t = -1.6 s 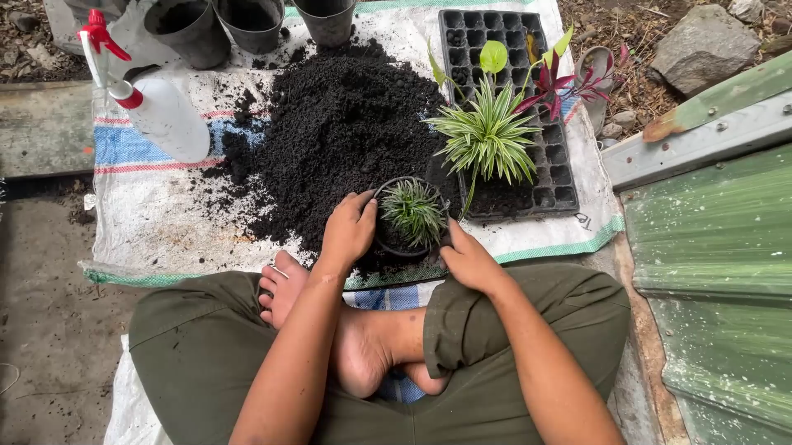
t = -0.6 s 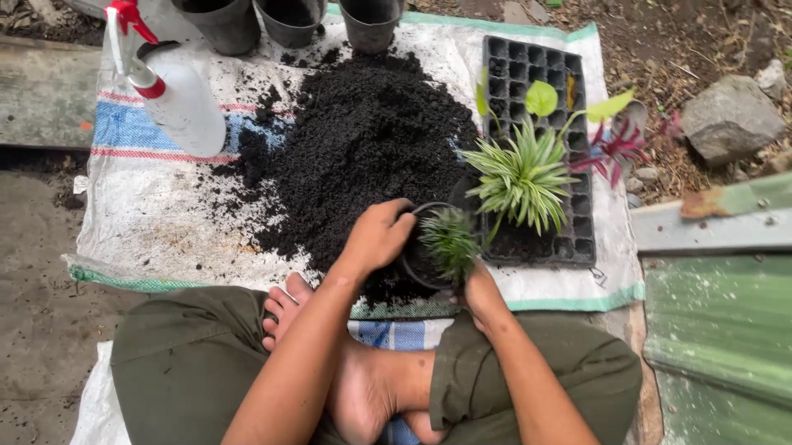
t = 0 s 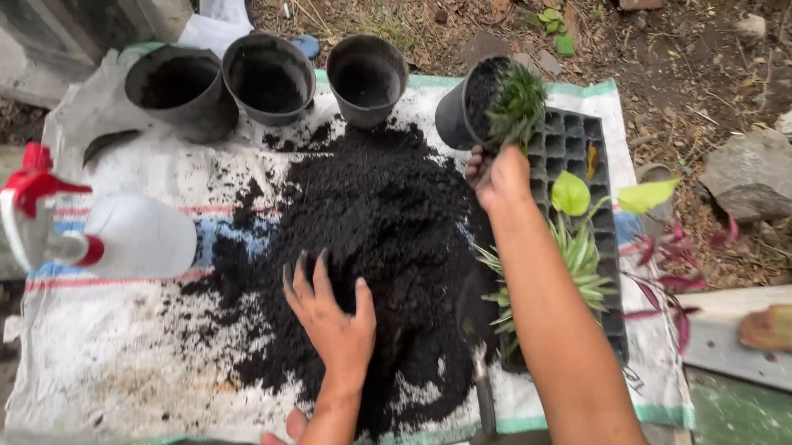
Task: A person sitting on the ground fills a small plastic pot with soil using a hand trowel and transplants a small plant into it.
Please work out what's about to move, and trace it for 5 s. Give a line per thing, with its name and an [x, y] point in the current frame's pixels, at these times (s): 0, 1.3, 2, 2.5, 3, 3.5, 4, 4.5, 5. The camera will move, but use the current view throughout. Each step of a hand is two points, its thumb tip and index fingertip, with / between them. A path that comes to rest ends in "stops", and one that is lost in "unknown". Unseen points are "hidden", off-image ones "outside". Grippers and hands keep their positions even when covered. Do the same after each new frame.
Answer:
small dusty black plastic pot: [368, 80] [432, 268] [374, 330] [349, 306] [373, 318] [375, 320] [349, 300] [322, 289] [375, 316]
hand trowel: [478, 350] [478, 350] [501, 337] [490, 330] [454, 333] [493, 329] [482, 306] [446, 321] [448, 323]
left hand: [361, 284]/[327, 254] [461, 379]/[367, 268] [407, 421]/[326, 318] [386, 378]/[306, 321] [400, 396]/[336, 312] [397, 392]/[348, 308] [392, 373]/[307, 292] [376, 346]/[270, 291] [403, 391]/[346, 301]
right hand: [505, 137]/[484, 136] [484, 296]/[469, 279] [488, 365]/[510, 345] [492, 362]/[503, 347] [463, 353]/[456, 360] [492, 350]/[478, 362] [491, 341]/[486, 329] [455, 347]/[445, 356] [465, 372]/[460, 360]

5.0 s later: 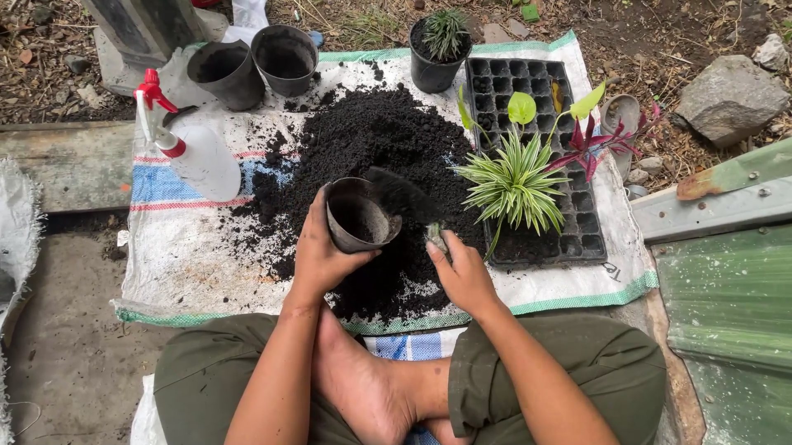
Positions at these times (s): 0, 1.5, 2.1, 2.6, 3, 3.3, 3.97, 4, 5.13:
small dusty black plastic pot: [361, 216] [322, 202] [343, 208] [323, 203] [293, 202] [291, 201] [285, 207] [284, 208] [335, 206]
hand trowel: [418, 215] [463, 208] [438, 220] [466, 196] [405, 230] [437, 201] [419, 219] [423, 218] [420, 229]
left hand: [381, 256]/[331, 188] [358, 224]/[280, 179] [372, 242]/[304, 183] [361, 229]/[285, 182] [330, 221]/[246, 191] [332, 216]/[248, 192] [326, 221]/[243, 199] [325, 221]/[242, 200] [366, 232]/[293, 182]
right hand: [431, 244]/[432, 246] [460, 233]/[459, 237] [438, 244]/[436, 244] [458, 227]/[458, 218] [416, 267]/[424, 258] [434, 238]/[438, 231] [429, 246]/[442, 236] [431, 247]/[445, 238] [431, 250]/[427, 247]

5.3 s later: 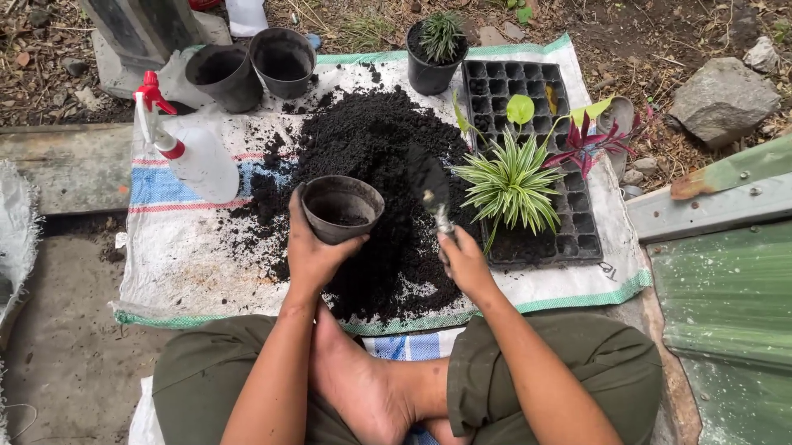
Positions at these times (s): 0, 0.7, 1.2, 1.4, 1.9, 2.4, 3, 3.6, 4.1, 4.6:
small dusty black plastic pot: [342, 209] [337, 204] [344, 209] [353, 210] [340, 205] [337, 207] [317, 203] [324, 204] [329, 205] [309, 202]
hand trowel: [437, 208] [449, 216] [453, 202] [447, 189] [449, 215] [428, 206] [455, 196] [425, 219] [432, 193] [418, 238]
left hand: [370, 240]/[304, 183] [369, 233]/[298, 181] [374, 239]/[307, 182] [378, 247]/[318, 183] [369, 234]/[300, 180] [368, 234]/[297, 181] [356, 222]/[277, 182] [362, 227]/[289, 183] [363, 234]/[291, 182] [349, 220]/[269, 187]
right hand: [443, 236]/[436, 234] [441, 245]/[441, 254] [460, 223]/[446, 226] [443, 228]/[436, 223] [440, 241]/[441, 244] [438, 237]/[431, 230] [451, 229]/[456, 224] [433, 242]/[428, 236] [430, 236]/[433, 224] [414, 276]/[419, 275]

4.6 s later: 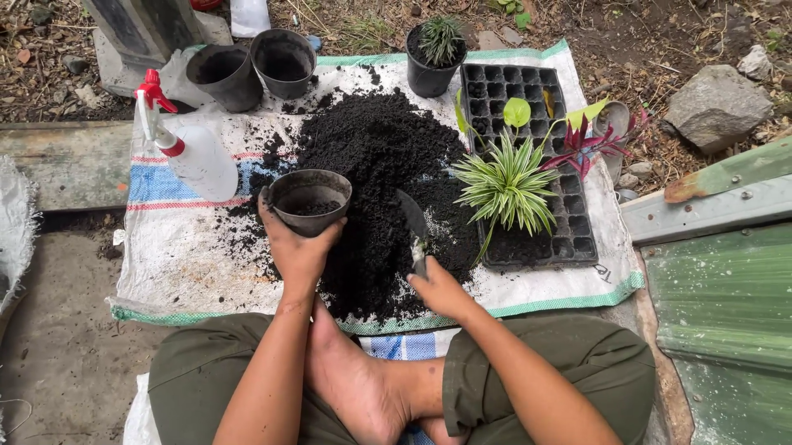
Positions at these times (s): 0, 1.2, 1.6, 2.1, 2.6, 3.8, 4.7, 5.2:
small dusty black plastic pot: [308, 203] [324, 205] [356, 217] [293, 204] [296, 209] [303, 205] [276, 197] [288, 204]
hand trowel: [417, 240] [410, 235] [421, 222] [428, 232] [464, 277] [426, 280] [369, 244] [425, 238]
left hand: [348, 221]/[269, 187] [360, 228]/[293, 184] [376, 253]/[324, 190] [330, 219]/[254, 192] [331, 224]/[264, 199] [339, 222]/[264, 191] [319, 210]/[231, 195] [327, 223]/[240, 193]
right hand: [412, 277]/[417, 276] [410, 273]/[414, 270] [421, 259]/[424, 243] [464, 270]/[463, 261] [504, 290]/[513, 297] [449, 284]/[451, 295] [371, 245]/[376, 259] [427, 244]/[429, 247]

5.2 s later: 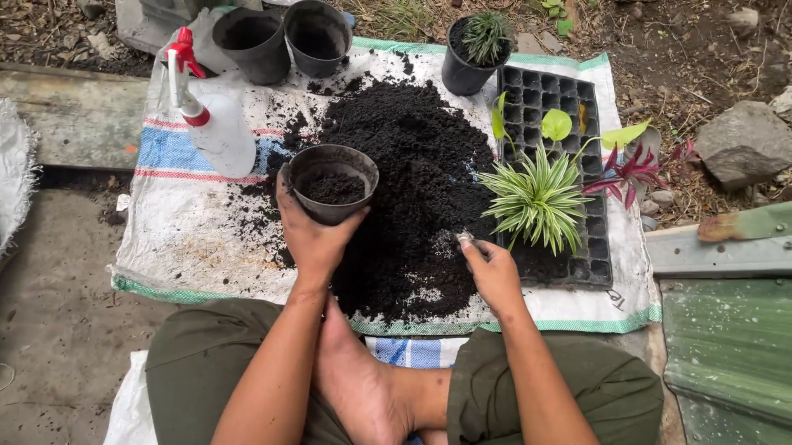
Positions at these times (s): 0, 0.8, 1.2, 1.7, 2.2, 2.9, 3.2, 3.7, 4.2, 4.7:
small dusty black plastic pot: [333, 184] [320, 184] [320, 183] [323, 183] [316, 181] [318, 181] [324, 182] [334, 183] [343, 182] [375, 191]
hand trowel: [462, 239] [472, 319] [428, 311] [420, 282] [403, 253] [420, 240] [445, 223] [462, 194] [492, 215] [463, 216]
left hand: [369, 210]/[284, 166] [361, 204]/[275, 173] [360, 205]/[276, 174] [363, 204]/[278, 173] [358, 202]/[269, 173] [361, 199]/[282, 173] [366, 205]/[289, 172] [370, 211]/[296, 171] [378, 212]/[308, 169] [399, 228]/[340, 163]
right hand: [464, 246]/[463, 248] [516, 317]/[516, 331] [457, 302]/[472, 312] [445, 282]/[451, 291] [416, 252]/[418, 264] [429, 254]/[427, 253] [451, 239]/[450, 237] [465, 231]/[475, 215] [494, 243]/[501, 238] [463, 246]/[465, 240]

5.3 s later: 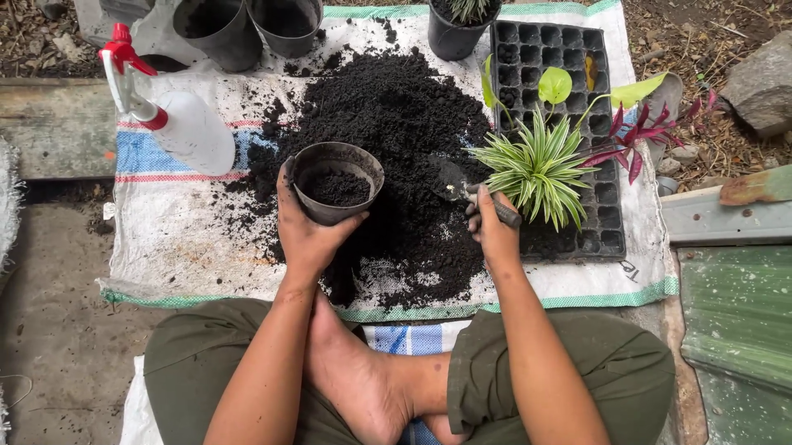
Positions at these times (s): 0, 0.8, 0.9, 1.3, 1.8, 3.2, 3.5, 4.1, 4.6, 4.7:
small dusty black plastic pot: [335, 183] [329, 182] [330, 182] [325, 183] [324, 182] [382, 207] [384, 209] [364, 195] [329, 184] [327, 183]
hand trowel: [468, 193] [454, 212] [451, 223] [429, 210] [418, 223] [447, 223] [447, 223] [447, 223] [441, 224] [445, 219]
striped green and white spider plant: [536, 168] [478, 178] [467, 175] [463, 182] [463, 182] [557, 170] [556, 173] [560, 181] stops
left hand: [369, 216]/[294, 161] [363, 216]/[287, 165] [363, 216]/[288, 165] [361, 213]/[284, 166] [361, 213]/[283, 163] [404, 247]/[359, 175] [404, 245]/[360, 173] [388, 228]/[332, 169] [366, 215]/[293, 168] [366, 214]/[294, 167]
right hand: [482, 189]/[469, 191] [459, 222]/[449, 220] [447, 230]/[440, 230] [425, 234]/[419, 232] [432, 256]/[410, 226] [587, 204]/[583, 204] [594, 203]/[590, 207] [448, 244]/[461, 245] [429, 255]/[441, 250] [438, 252]/[450, 248]

